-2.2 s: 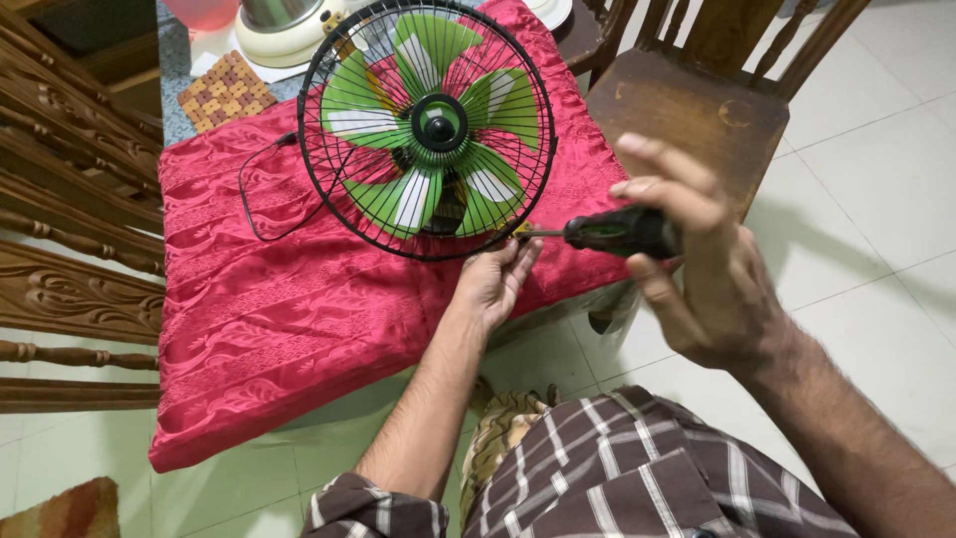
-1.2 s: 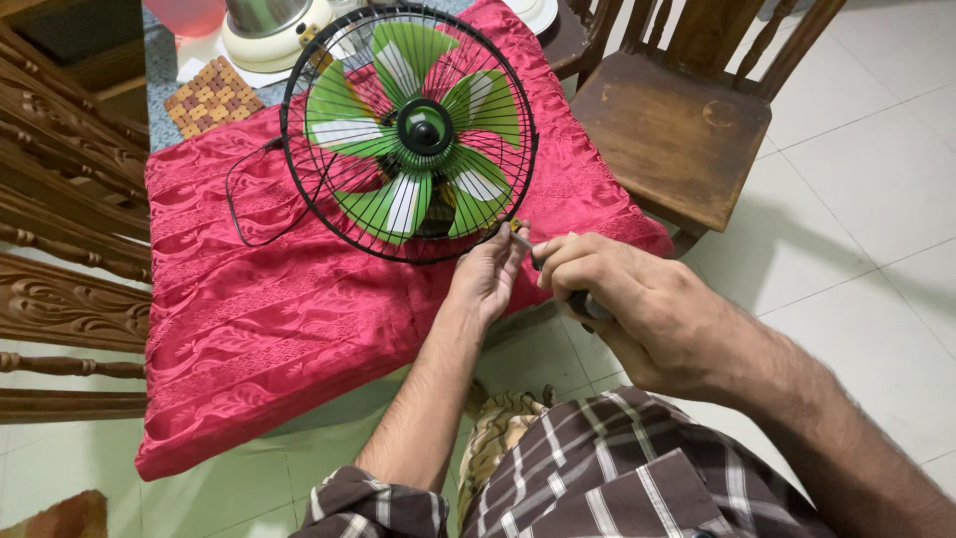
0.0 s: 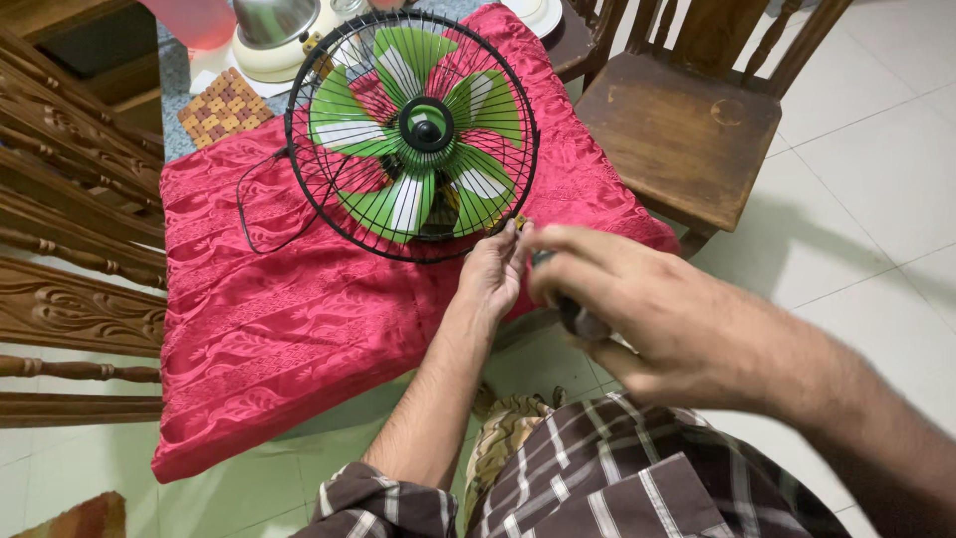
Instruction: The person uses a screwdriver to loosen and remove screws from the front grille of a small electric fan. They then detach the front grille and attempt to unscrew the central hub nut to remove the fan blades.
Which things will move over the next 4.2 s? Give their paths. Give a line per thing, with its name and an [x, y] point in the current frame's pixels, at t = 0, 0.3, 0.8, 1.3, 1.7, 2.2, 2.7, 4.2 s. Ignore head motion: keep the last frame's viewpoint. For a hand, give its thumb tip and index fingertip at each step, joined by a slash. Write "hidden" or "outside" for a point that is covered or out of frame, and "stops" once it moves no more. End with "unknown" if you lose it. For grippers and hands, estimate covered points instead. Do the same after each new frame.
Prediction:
black-handled screwdriver: [559, 287] [577, 240] [577, 239] [586, 252] [577, 250] [615, 232] [564, 251] [608, 240]
right hand: [585, 331]/[542, 287] [592, 273]/[605, 209] [581, 258]/[589, 245] [600, 294]/[588, 254] [606, 295]/[589, 267] [637, 240]/[656, 203] [596, 296]/[595, 276] [620, 272]/[601, 233]

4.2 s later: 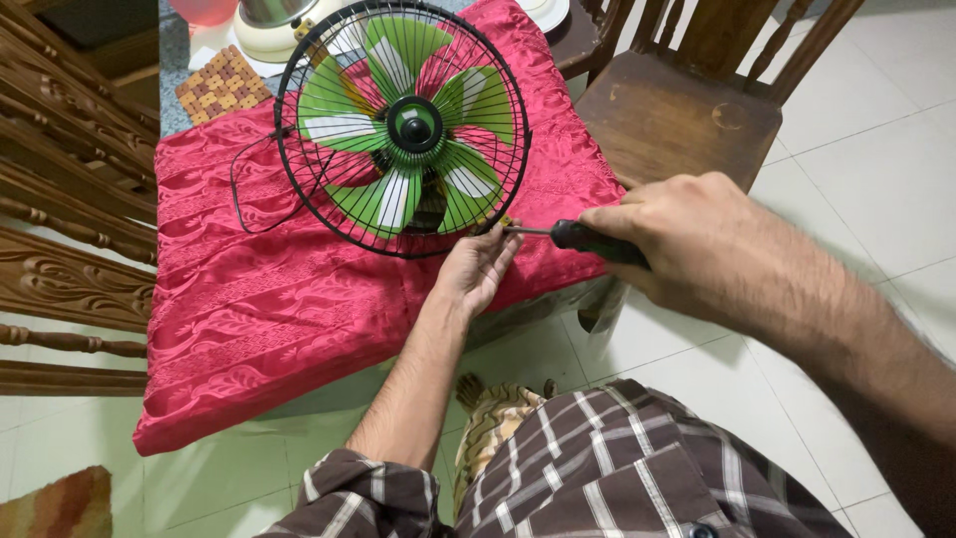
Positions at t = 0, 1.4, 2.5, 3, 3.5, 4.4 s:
black-handled screwdriver: [583, 238] [536, 200] [524, 198] stops
left hand: [496, 226]/[504, 222] [524, 216]/[536, 228] [492, 98]/[488, 57] [501, 147]/[501, 63] [500, 144]/[499, 60] [509, 122]/[474, 66]
right hand: [596, 271]/[581, 231] [537, 233]/[562, 215] [542, 135]/[535, 127] [546, 136]/[539, 130] [552, 136]/[548, 137] [544, 141]/[537, 141]

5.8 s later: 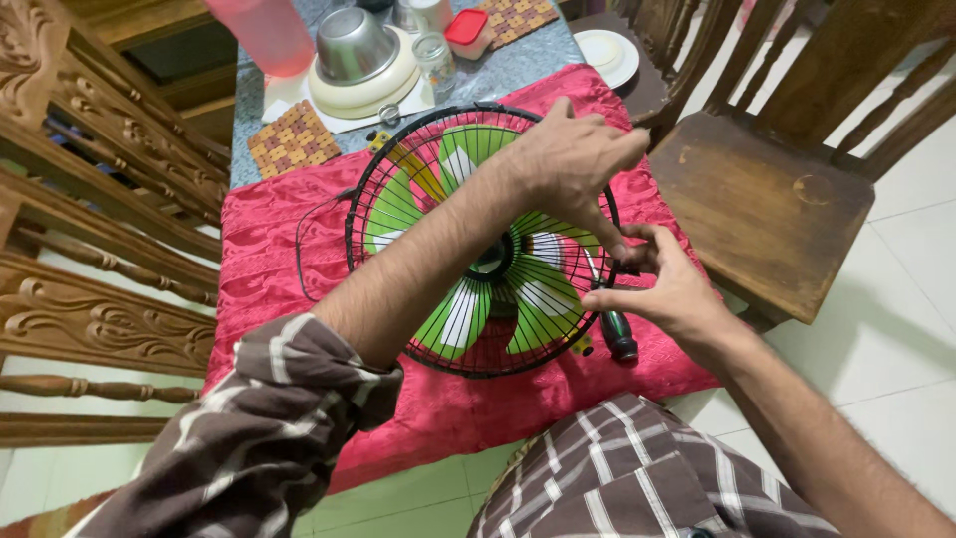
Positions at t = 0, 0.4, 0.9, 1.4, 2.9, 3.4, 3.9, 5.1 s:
black wire front fan grille: [488, 248] [487, 255] [490, 253] [494, 254] [502, 241] [511, 240] [519, 235] [525, 233]
small electric fan with green blades: [488, 263] [486, 270] [489, 272] [495, 275] [496, 255] [505, 257] [513, 252] [513, 250]
left hand: [615, 265]/[621, 156] [629, 266]/[583, 204] [672, 224]/[591, 195] [635, 213]/[604, 189] [406, 305]/[384, 308] [426, 354]/[456, 355] [478, 376]/[480, 363] [495, 371]/[496, 363]
right hand: [590, 304]/[625, 230] [647, 240]/[637, 252] [621, 236]/[612, 224] [620, 234]/[615, 223] [634, 285]/[631, 278] [609, 332]/[605, 321] [599, 347]/[597, 328] [545, 370]/[531, 362]

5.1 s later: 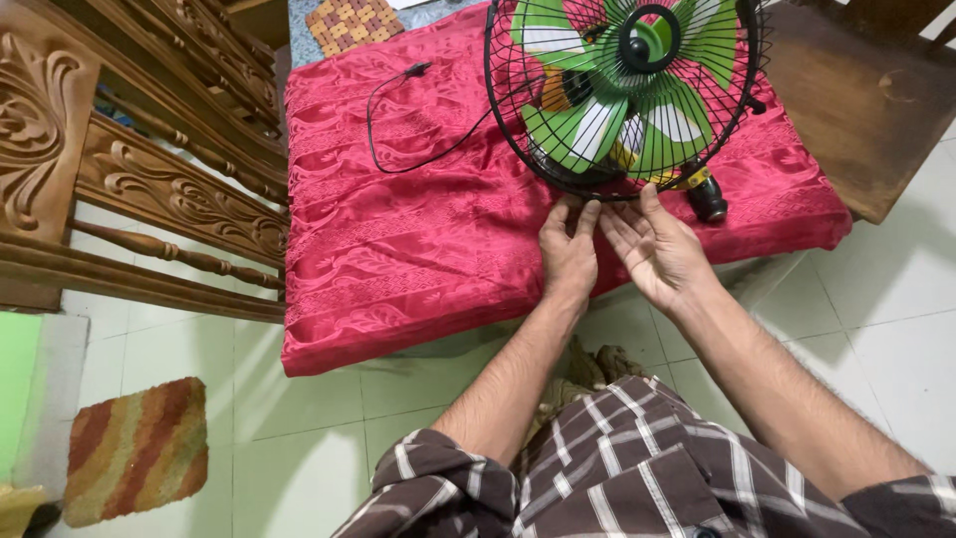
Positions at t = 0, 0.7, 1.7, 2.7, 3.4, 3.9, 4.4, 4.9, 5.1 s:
black-handled screwdriver: [698, 185] [698, 185] [698, 185] [692, 185] [723, 277] [683, 236] [676, 260] [702, 228] [702, 217]
black wire front fan grille: [644, 45] [633, 49] [620, 59] [622, 59] [633, 60] [624, 66] [635, 44] [638, 40] [628, 45]
small electric fan with green blades: [627, 67] [621, 66] [605, 68] [608, 69] [618, 68] [610, 75] [619, 62] stops
left hand: [595, 203]/[592, 200] [577, 197]/[574, 199] [567, 186]/[569, 208] [570, 206]/[577, 203] [574, 203]/[569, 205] [566, 199]/[576, 207] [570, 193]/[584, 206] [593, 206]/[589, 204] [591, 204]/[588, 205]
right hand: [652, 193]/[631, 195] [598, 206]/[605, 200] [586, 199]/[587, 203] [668, 197]/[725, 162] [729, 304]/[726, 281] [683, 243]/[694, 255] [674, 260]/[700, 296] [700, 239]/[686, 223] [702, 233]/[687, 211]

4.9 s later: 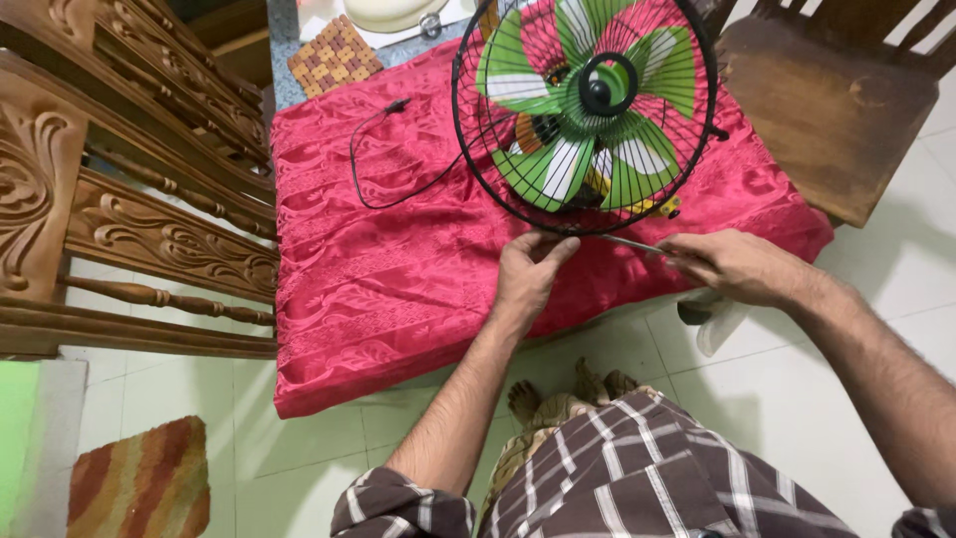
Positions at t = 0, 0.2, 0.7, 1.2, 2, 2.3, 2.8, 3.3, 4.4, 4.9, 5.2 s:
black-handled screwdriver: [680, 257] [679, 247] [684, 235] [682, 234] [695, 242] [692, 244] [686, 247] [685, 237] [716, 229] [717, 233] [687, 200]
black wire front fan grille: [605, 85] [596, 90] [595, 82] [609, 90] [614, 63] [614, 63] [609, 67] [601, 63] [595, 86] [586, 83] [584, 86]
small electric fan with green blades: [590, 105] [583, 108] [580, 101] [594, 108] [593, 84] [593, 87] [590, 89] [584, 87] [580, 109] stops
left hand: [573, 242]/[569, 238] [570, 240]/[569, 240] [565, 233]/[564, 236] [564, 229]/[575, 238] [572, 201]/[576, 218] [570, 208]/[570, 220] [568, 210]/[568, 221] [562, 208]/[562, 221] [552, 237]/[553, 241] [545, 233]/[541, 235] [544, 234]/[540, 235]
right hand: [678, 269]/[665, 252] [680, 263]/[665, 241] [667, 249]/[659, 233] [656, 244]/[677, 240] [668, 247]/[673, 245] [663, 246]/[678, 246] [656, 247]/[679, 250] [652, 241]/[674, 238] [700, 229]/[718, 252] [712, 198]/[709, 204] [682, 169]/[681, 175]

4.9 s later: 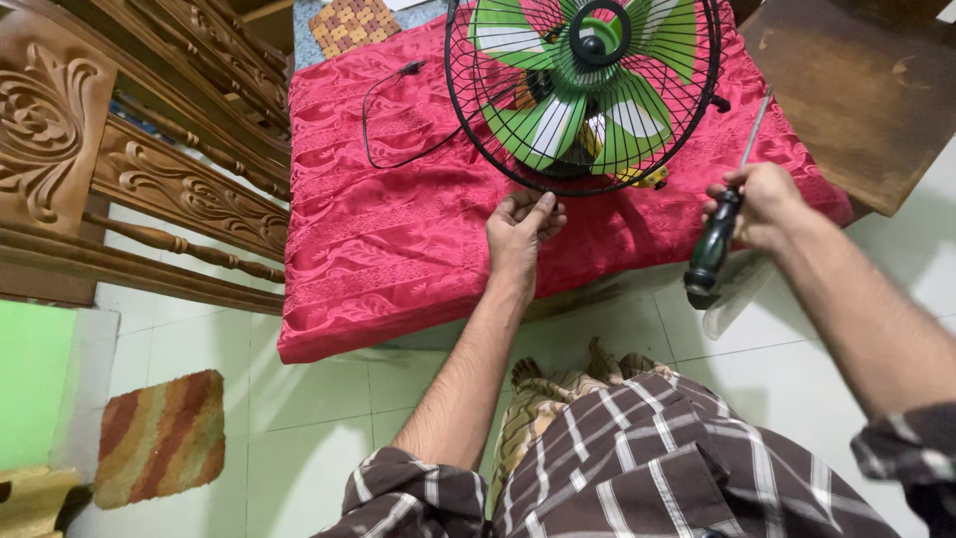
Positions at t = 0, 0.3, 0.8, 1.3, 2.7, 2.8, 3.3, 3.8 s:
black-handled screwdriver: [729, 209] [703, 176] [667, 166] [666, 120] stops
left hand: [547, 195]/[543, 197] [546, 196]/[543, 198] [544, 200]/[537, 208] [523, 189]/[522, 193] [480, 80]/[466, 105] [480, 79]/[463, 108] [462, 27]/[433, 53] outside
right hand: [728, 173]/[724, 179] [701, 143]/[700, 150] [690, 144]/[690, 141] [744, 50]/[727, 68] [736, 12]/[728, 49] [734, 12]/[726, 52] outside outside

